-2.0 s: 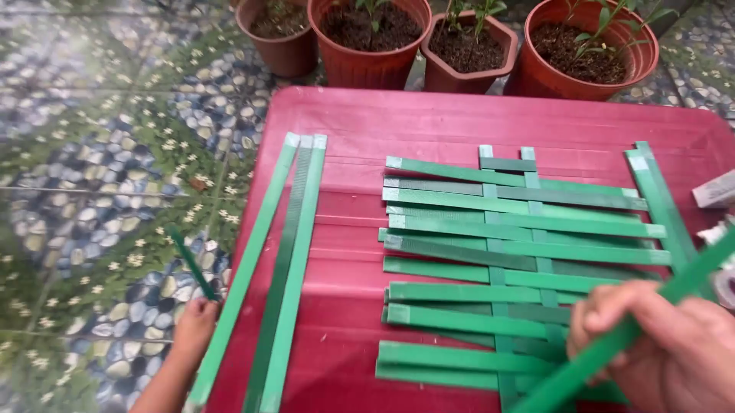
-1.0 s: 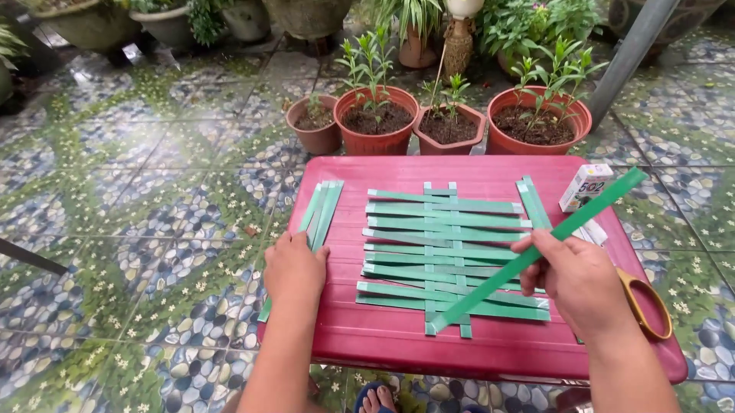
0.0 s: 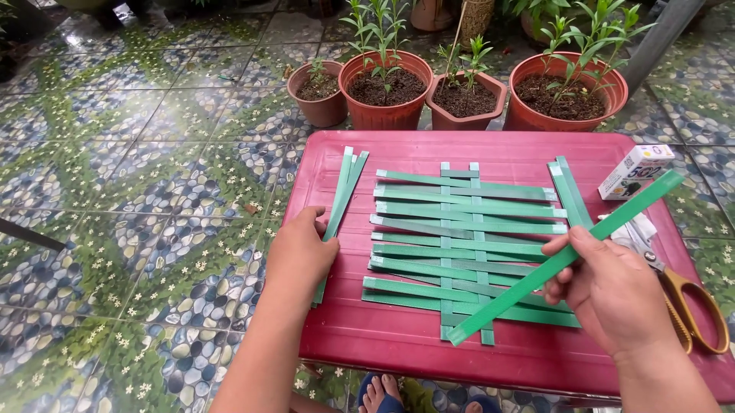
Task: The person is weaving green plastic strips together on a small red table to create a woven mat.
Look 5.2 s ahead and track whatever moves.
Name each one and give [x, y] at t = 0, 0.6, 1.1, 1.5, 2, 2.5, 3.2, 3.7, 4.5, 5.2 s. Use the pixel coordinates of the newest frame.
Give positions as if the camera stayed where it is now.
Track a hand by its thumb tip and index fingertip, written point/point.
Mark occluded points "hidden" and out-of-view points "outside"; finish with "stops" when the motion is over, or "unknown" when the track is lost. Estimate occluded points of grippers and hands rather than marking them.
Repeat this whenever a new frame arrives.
long green plastic strip: [567, 256] [549, 261] [511, 284] [513, 276] [489, 279] [495, 284] [494, 285] [565, 284] [506, 298] [504, 299]
left hand: [330, 242]/[324, 210] [367, 222]/[367, 211] [382, 225]/[389, 223] [471, 293]/[473, 281] [488, 320]/[484, 311] [494, 323]/[492, 320] [492, 323]/[489, 320] [446, 276]/[454, 278] [453, 328]/[436, 306] [451, 333]/[423, 304]
right hand: [577, 226]/[549, 249] [559, 228]/[536, 254] [519, 247]/[497, 279] [519, 243]/[495, 270] [508, 254]/[501, 284] [506, 257]/[488, 265] [506, 257]/[488, 265] [574, 232]/[557, 251] [490, 322]/[490, 312] [484, 330]/[492, 312]

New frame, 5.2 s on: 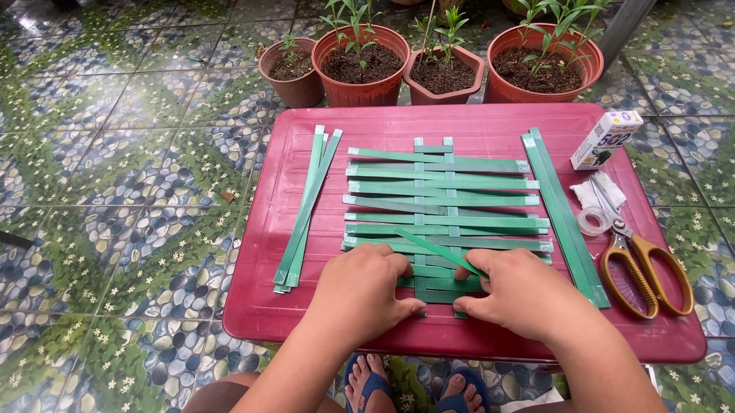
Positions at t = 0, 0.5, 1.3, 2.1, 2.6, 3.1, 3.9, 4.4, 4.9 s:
left hand: [426, 309]/[398, 283] [425, 308]/[398, 287] [425, 309]/[403, 272] [425, 307]/[398, 274] [425, 308]/[401, 272] [425, 308]/[402, 271] [425, 308]/[402, 267] [417, 307]/[405, 260] [421, 310]/[404, 249]
right hand: [458, 305]/[466, 287] [459, 305]/[464, 288] [459, 305]/[463, 278] [458, 306]/[463, 277] [459, 305]/[482, 284] [459, 305]/[479, 279] [459, 304]/[476, 262] [464, 305]/[473, 258] [463, 306]/[471, 255]

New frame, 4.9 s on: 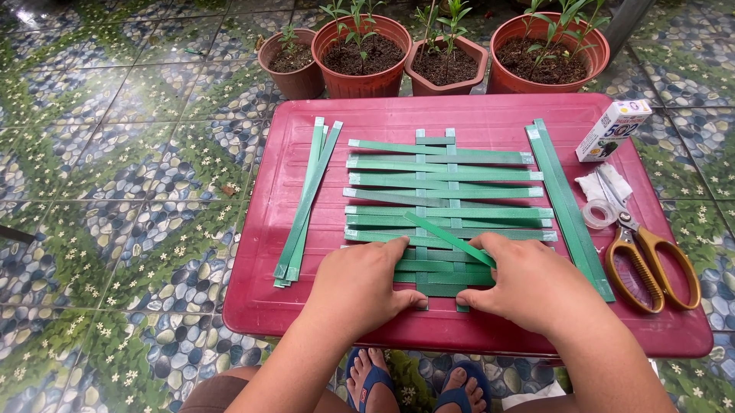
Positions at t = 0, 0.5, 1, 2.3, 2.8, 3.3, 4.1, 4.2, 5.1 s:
right hand: [465, 300]/[474, 249] [468, 298]/[474, 248] [466, 299]/[473, 247] [463, 299]/[475, 234] [464, 298]/[475, 233] [465, 298]/[476, 233] [467, 295]/[474, 249] [467, 294]/[474, 250] [470, 296]/[475, 242]

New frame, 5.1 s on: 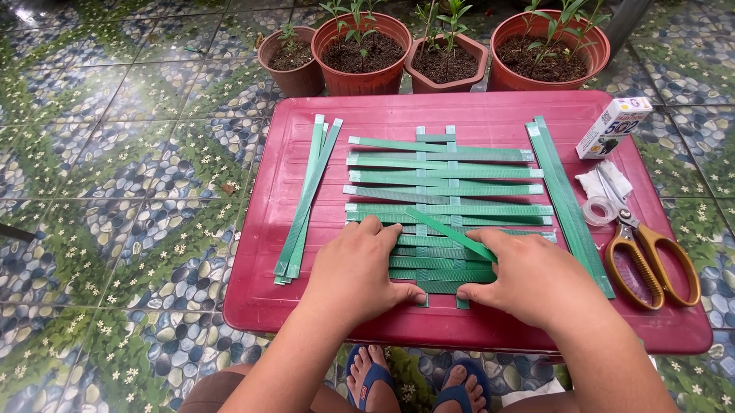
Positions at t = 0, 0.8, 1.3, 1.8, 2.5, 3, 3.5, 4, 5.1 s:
long green plastic strip: [489, 256] [488, 256] [495, 251] [495, 248] [492, 249] [491, 252] [493, 250] [492, 244] [492, 241]
left hand: [425, 304]/[397, 231] [424, 304]/[396, 233] [425, 304]/[394, 221] [425, 303]/[394, 223] [423, 302]/[395, 225] [425, 302]/[397, 232] [423, 301]/[396, 223] [427, 304]/[393, 210] [429, 309]/[391, 197]
right hand: [469, 292]/[475, 239] [468, 291]/[472, 237] [462, 290]/[482, 223] [460, 295]/[484, 221] [458, 292]/[479, 223] [459, 295]/[476, 234] [459, 294]/[482, 226] [460, 293]/[485, 207] [457, 298]/[487, 203]

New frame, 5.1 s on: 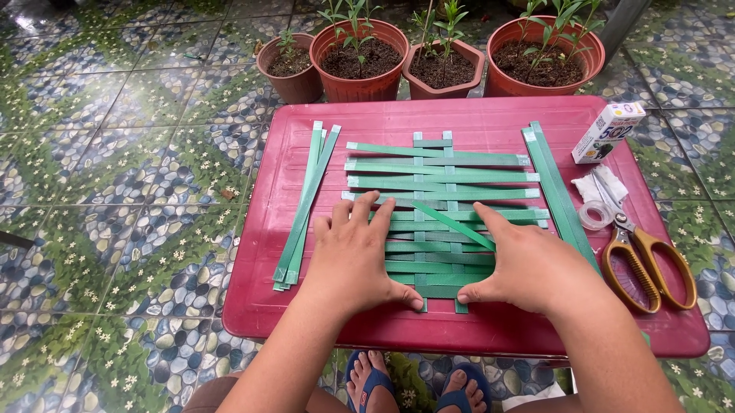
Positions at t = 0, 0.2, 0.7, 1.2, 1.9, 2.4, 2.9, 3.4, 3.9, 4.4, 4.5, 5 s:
long green plastic strip: [489, 245] [487, 244] [487, 242] [500, 228] [497, 237] [501, 217] [471, 210] [474, 228] stops
left hand: [427, 314]/[388, 203] [426, 314]/[393, 205] [427, 311]/[391, 207] [429, 267]/[397, 208] [432, 284]/[404, 224] [431, 272]/[402, 198] [436, 297]/[420, 194] [441, 313]/[421, 213] [442, 313]/[424, 204] [438, 313]/[423, 205] [434, 312]/[419, 208] [430, 313]/[428, 190]
right hand: [454, 303]/[484, 208] [456, 301]/[482, 209] [455, 302]/[480, 212] [459, 274]/[475, 201] [461, 271]/[476, 218] [459, 240]/[482, 192] [433, 275]/[452, 181] [443, 301]/[460, 195] [444, 301]/[459, 197] [442, 303]/[459, 196] [450, 301]/[457, 185] [449, 300]/[455, 187]

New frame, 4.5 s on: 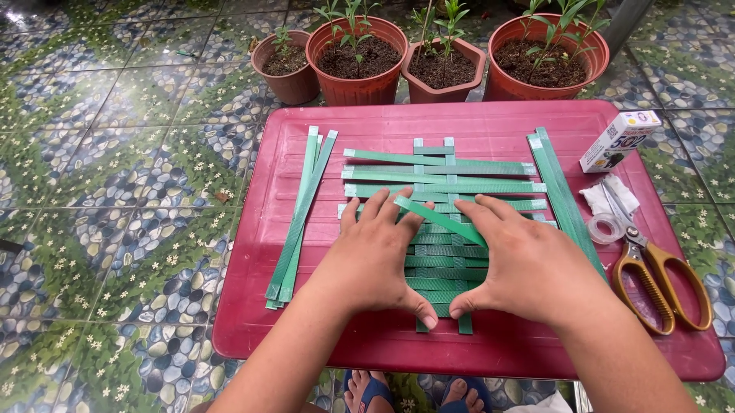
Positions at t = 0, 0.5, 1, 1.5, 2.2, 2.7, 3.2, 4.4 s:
long green plastic strip: [481, 240] [476, 238] [475, 238] [476, 225] [473, 231] [486, 214] [475, 215] [477, 208]
left hand: [436, 336]/[420, 222] [431, 336]/[430, 203] [431, 335]/[419, 222] [433, 321]/[420, 203] [431, 325]/[429, 199] [435, 289]/[418, 179] [433, 293]/[414, 185] [434, 282]/[410, 180]
right hand: [453, 323]/[460, 199] [451, 321]/[458, 199] [450, 321]/[456, 201] [446, 306]/[458, 189] [444, 311]/[454, 194] [444, 264]/[469, 180] [442, 277]/[461, 185] [442, 271]/[464, 176]

